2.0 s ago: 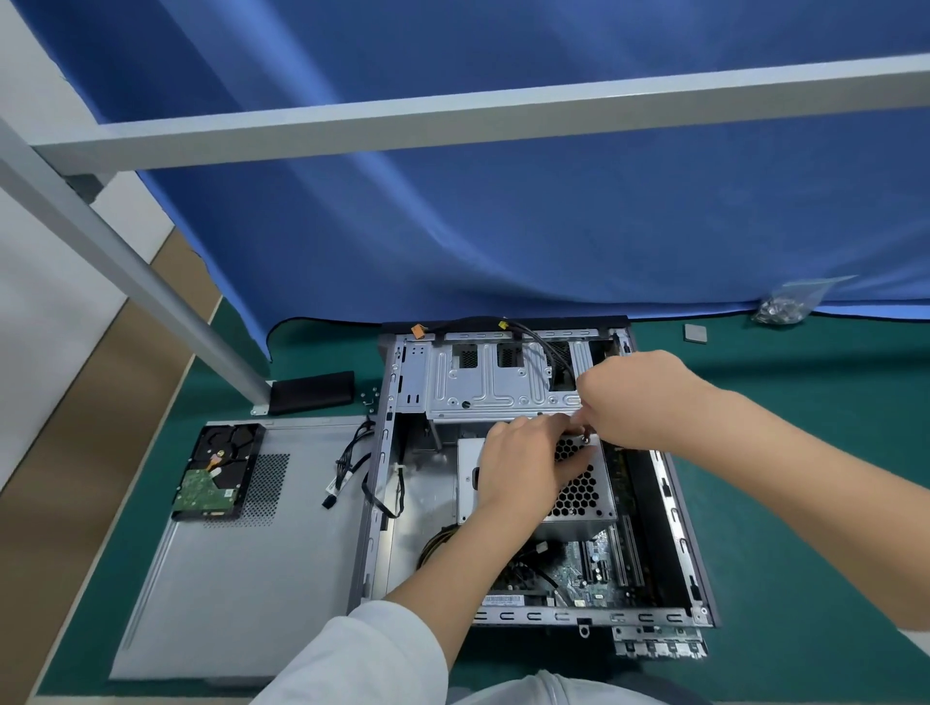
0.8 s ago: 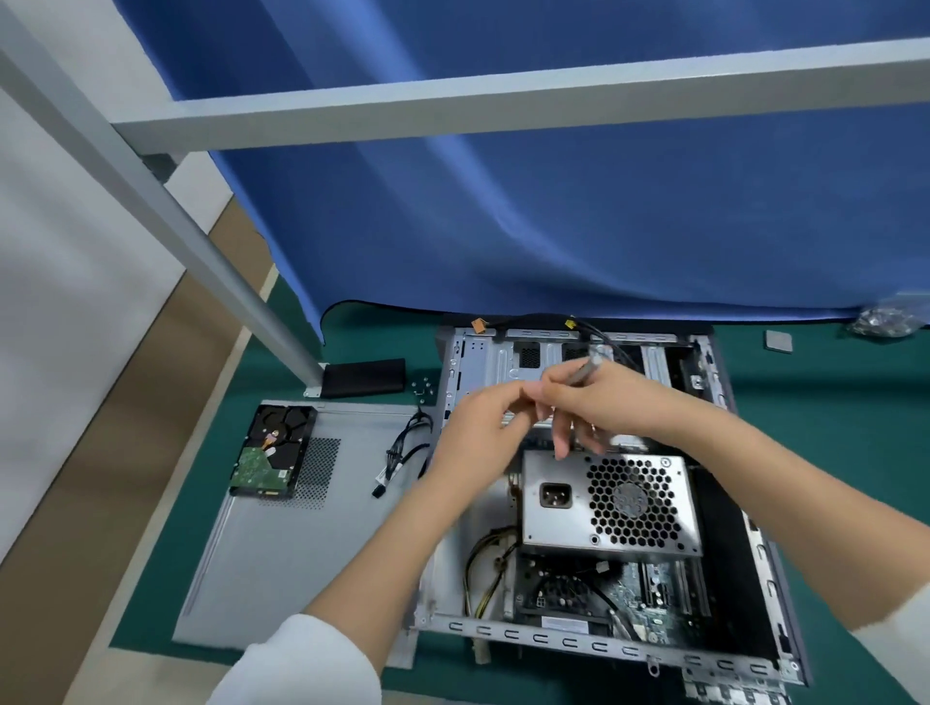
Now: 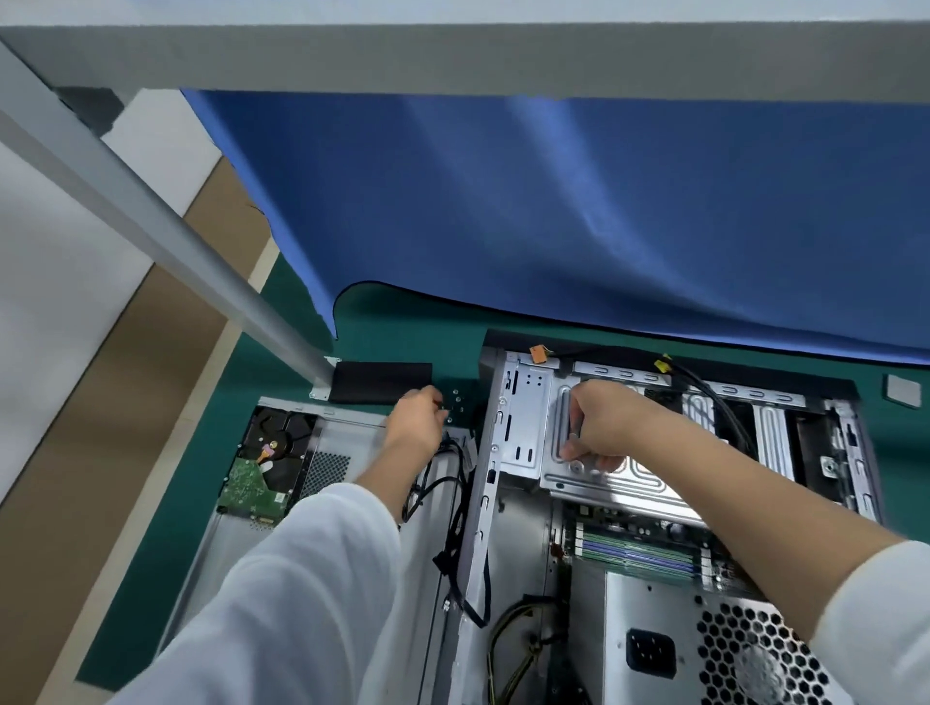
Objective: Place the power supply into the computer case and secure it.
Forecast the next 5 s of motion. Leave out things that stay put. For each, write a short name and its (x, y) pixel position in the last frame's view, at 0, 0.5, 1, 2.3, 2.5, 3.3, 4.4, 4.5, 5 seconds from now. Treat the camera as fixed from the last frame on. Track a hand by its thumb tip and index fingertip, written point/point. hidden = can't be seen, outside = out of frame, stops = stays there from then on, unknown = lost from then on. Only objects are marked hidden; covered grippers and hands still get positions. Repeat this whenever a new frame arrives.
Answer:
slim silver screwdriver: (575, 423) (577, 424) (578, 426) outside outside outside (740, 606) (737, 610) (731, 608)
small metal screw: hidden hidden hidden (810, 653) (827, 703) (800, 692) hidden hidden hidden
left hand: (438, 409)/(437, 402) (445, 408)/(443, 396) (445, 406)/(439, 397) (786, 649)/(812, 643) (806, 700)/(837, 697) (790, 703)/(801, 680) (713, 595)/(703, 576) (713, 595)/(701, 575) (709, 594)/(706, 590)
right hand: (570, 449)/(574, 441) (580, 441)/(575, 436) (591, 437)/(575, 438) outside outside outside (780, 600)/(728, 577) (784, 601)/(725, 583) (765, 596)/(722, 588)

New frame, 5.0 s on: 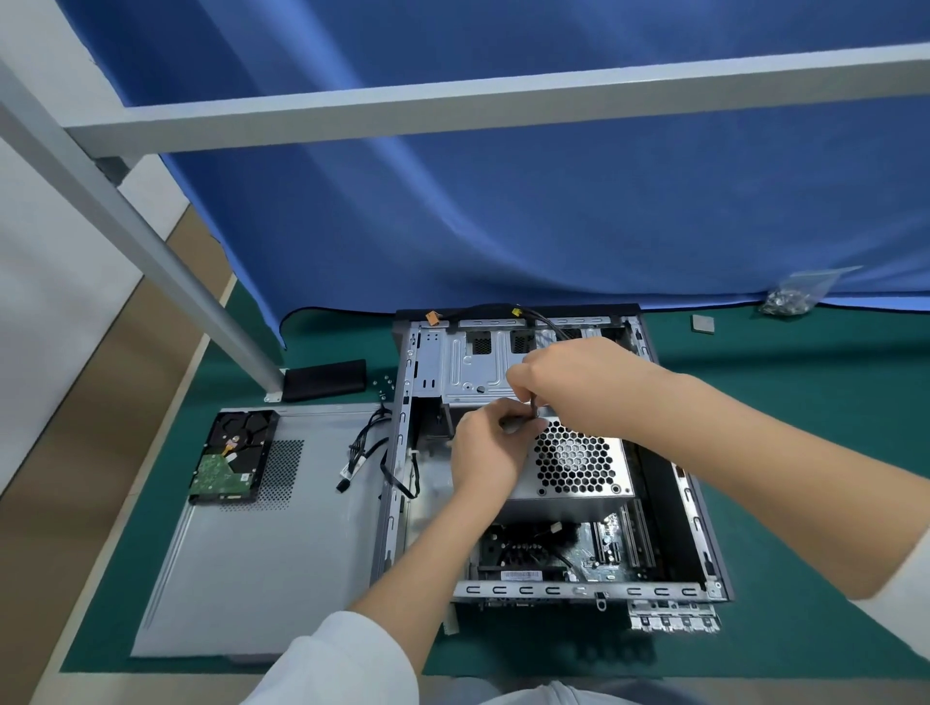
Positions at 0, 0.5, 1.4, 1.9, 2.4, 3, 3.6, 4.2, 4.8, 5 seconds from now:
slim silver screwdriver: (533, 400) (537, 404) (541, 405) (537, 407) (542, 409) (545, 390) (466, 350) (462, 359) stops
left hand: (538, 416)/(536, 414) (558, 428)/(536, 411) (556, 426)/(535, 409) (558, 428)/(535, 411) (559, 427)/(537, 410) (547, 421)/(533, 398) (411, 395)/(414, 378) (373, 390)/(377, 389) (370, 396)/(372, 398) (363, 401)/(371, 401)
right hand: (549, 388)/(526, 389) (543, 387)/(540, 382) (536, 392)/(544, 376) (525, 378)/(557, 382) (537, 392)/(557, 393) (530, 372)/(550, 366) (435, 356)/(441, 376) (451, 372)/(459, 369) (451, 374)/(462, 374) (460, 372)/(462, 370)

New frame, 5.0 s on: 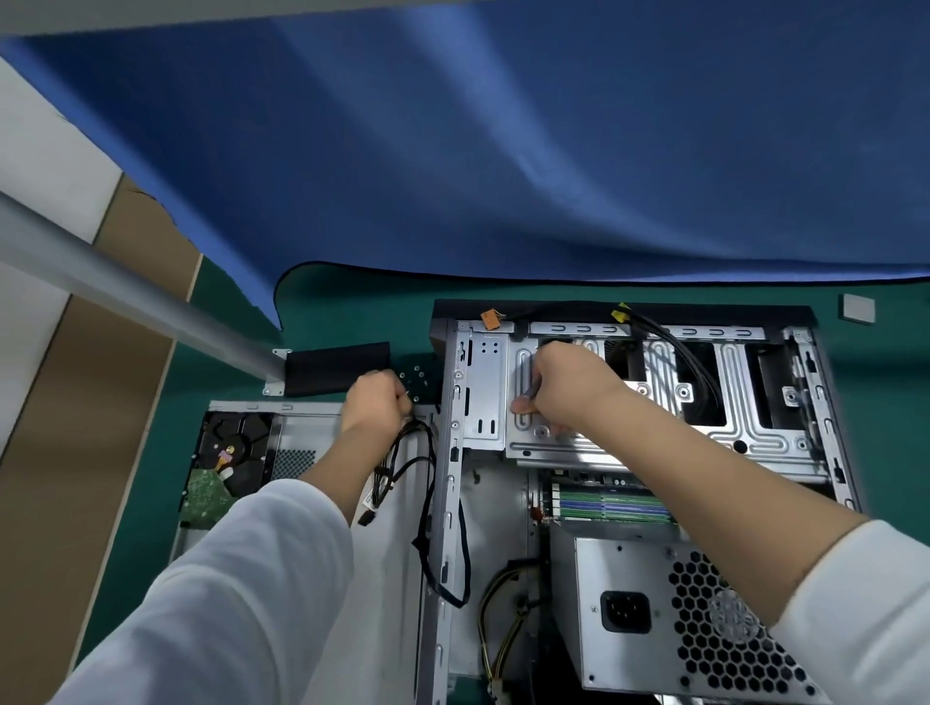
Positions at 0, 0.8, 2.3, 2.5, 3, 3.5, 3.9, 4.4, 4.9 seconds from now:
slim silver screwdriver: (532, 387) (733, 442) outside outside outside outside outside outside outside
small metal screw: hidden hidden outside (709, 691) outside outside hidden hidden hidden
left hand: (388, 406)/(399, 405) (497, 440)/(526, 430) outside (705, 701)/(705, 680) outside outside (703, 683)/(697, 681) (698, 670)/(689, 678) outside/(670, 544)
right hand: (528, 400)/(535, 406) (692, 401)/(640, 434) outside outside outside outside outside outside outside/(702, 681)

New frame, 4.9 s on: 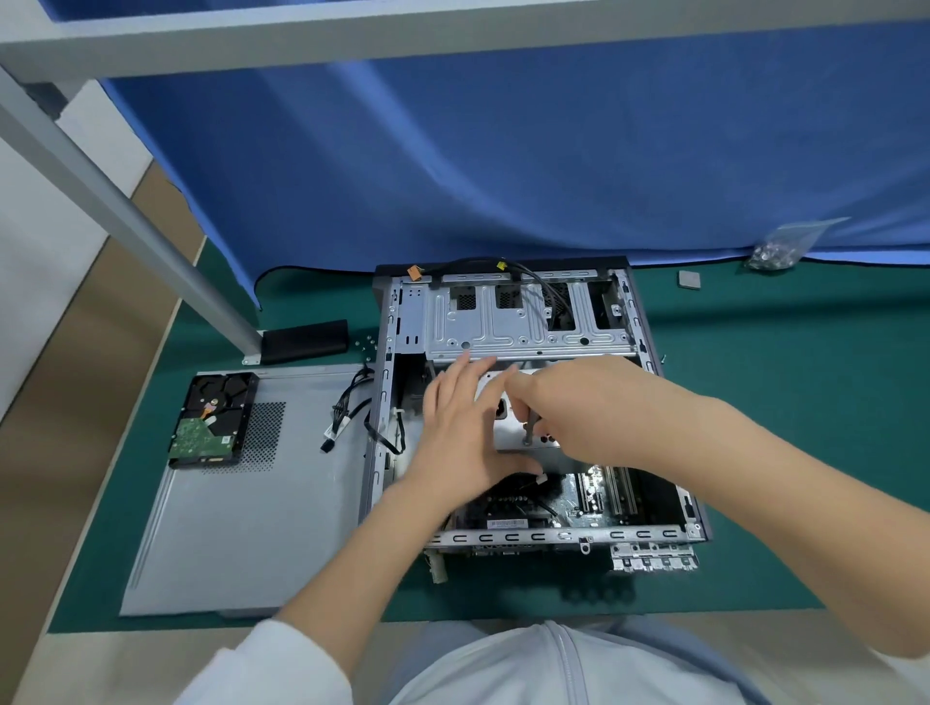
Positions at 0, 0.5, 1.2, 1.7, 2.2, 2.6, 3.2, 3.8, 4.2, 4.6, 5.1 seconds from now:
slim silver screwdriver: (530, 422) (527, 410) (532, 420) hidden hidden hidden hidden hidden (553, 337) (488, 309) (448, 317)
left hand: (548, 464)/(517, 368) (547, 460)/(523, 362) (551, 459)/(521, 357) (550, 460)/(525, 369) (550, 458)/(524, 362) (549, 459)/(525, 361) (549, 459)/(524, 358) (550, 458)/(522, 358) (518, 382)/(524, 373) (454, 343)/(467, 332) (335, 350)/(340, 346)
right hand: (538, 416)/(515, 402) (522, 409)/(531, 398) (550, 417)/(534, 418) (545, 395)/(518, 375) (539, 397)/(528, 383) (515, 401)/(537, 391) (511, 407)/(531, 396) (519, 409)/(558, 413) (533, 335)/(553, 332) (448, 318)/(451, 343) (455, 322)/(445, 324)

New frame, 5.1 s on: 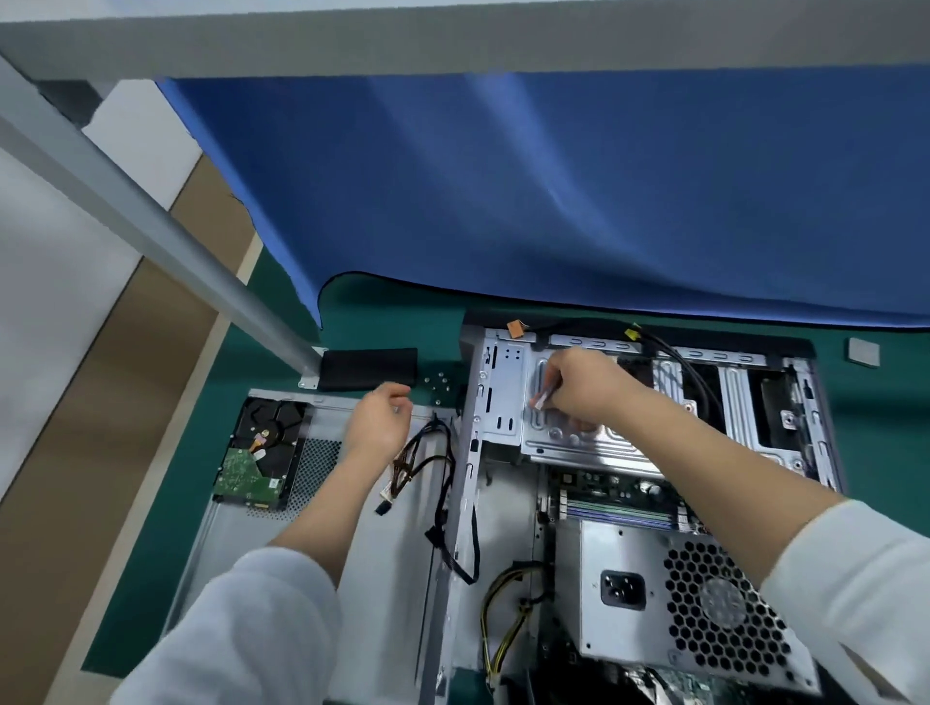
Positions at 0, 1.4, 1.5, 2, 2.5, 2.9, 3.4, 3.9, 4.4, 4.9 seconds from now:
slim silver screwdriver: (549, 391) (554, 394) (555, 396) (554, 393) (557, 392) (556, 396) (556, 396) (560, 393) (669, 445) (860, 577)
left hand: (401, 399)/(407, 390) (425, 391)/(426, 395) (427, 389)/(426, 392) (426, 390)/(430, 388) (426, 384)/(437, 374) (453, 367)/(462, 369) (428, 382)/(434, 374) (437, 374)/(436, 372) (487, 400)/(501, 382) (668, 521)/(670, 510)
right hand: (557, 398)/(545, 402) (581, 398)/(546, 402) (581, 399)/(547, 401) (581, 397)/(546, 400) (580, 394)/(547, 397) (581, 394)/(547, 398) (581, 398)/(547, 398) (564, 401)/(546, 395) (624, 408)/(583, 432) (815, 582)/(808, 551)

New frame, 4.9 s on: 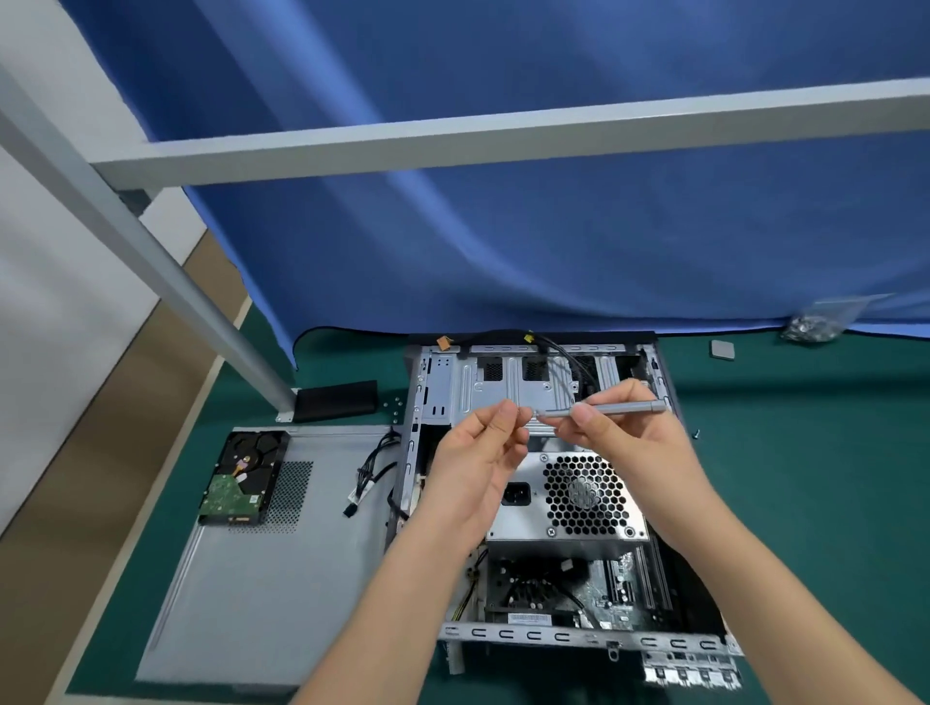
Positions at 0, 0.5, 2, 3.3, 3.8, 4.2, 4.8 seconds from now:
slim silver screwdriver: (603, 410) (636, 435) (624, 468) (641, 512) (641, 518) stops
small metal screw: (532, 414) (568, 439) (567, 483) hidden hidden hidden hidden
left hand: (512, 410)/(519, 411) (567, 436)/(559, 427) (569, 481)/(574, 474) (635, 532)/(628, 526) (634, 558)/(578, 426) (631, 552)/(578, 433) (635, 548)/(577, 436)
right hand: (576, 413)/(584, 408) (605, 440)/(611, 432) (608, 475)/(607, 474) (639, 506)/(636, 506) (648, 495)/(645, 492) (675, 505)/(643, 503) (688, 504)/(648, 506)

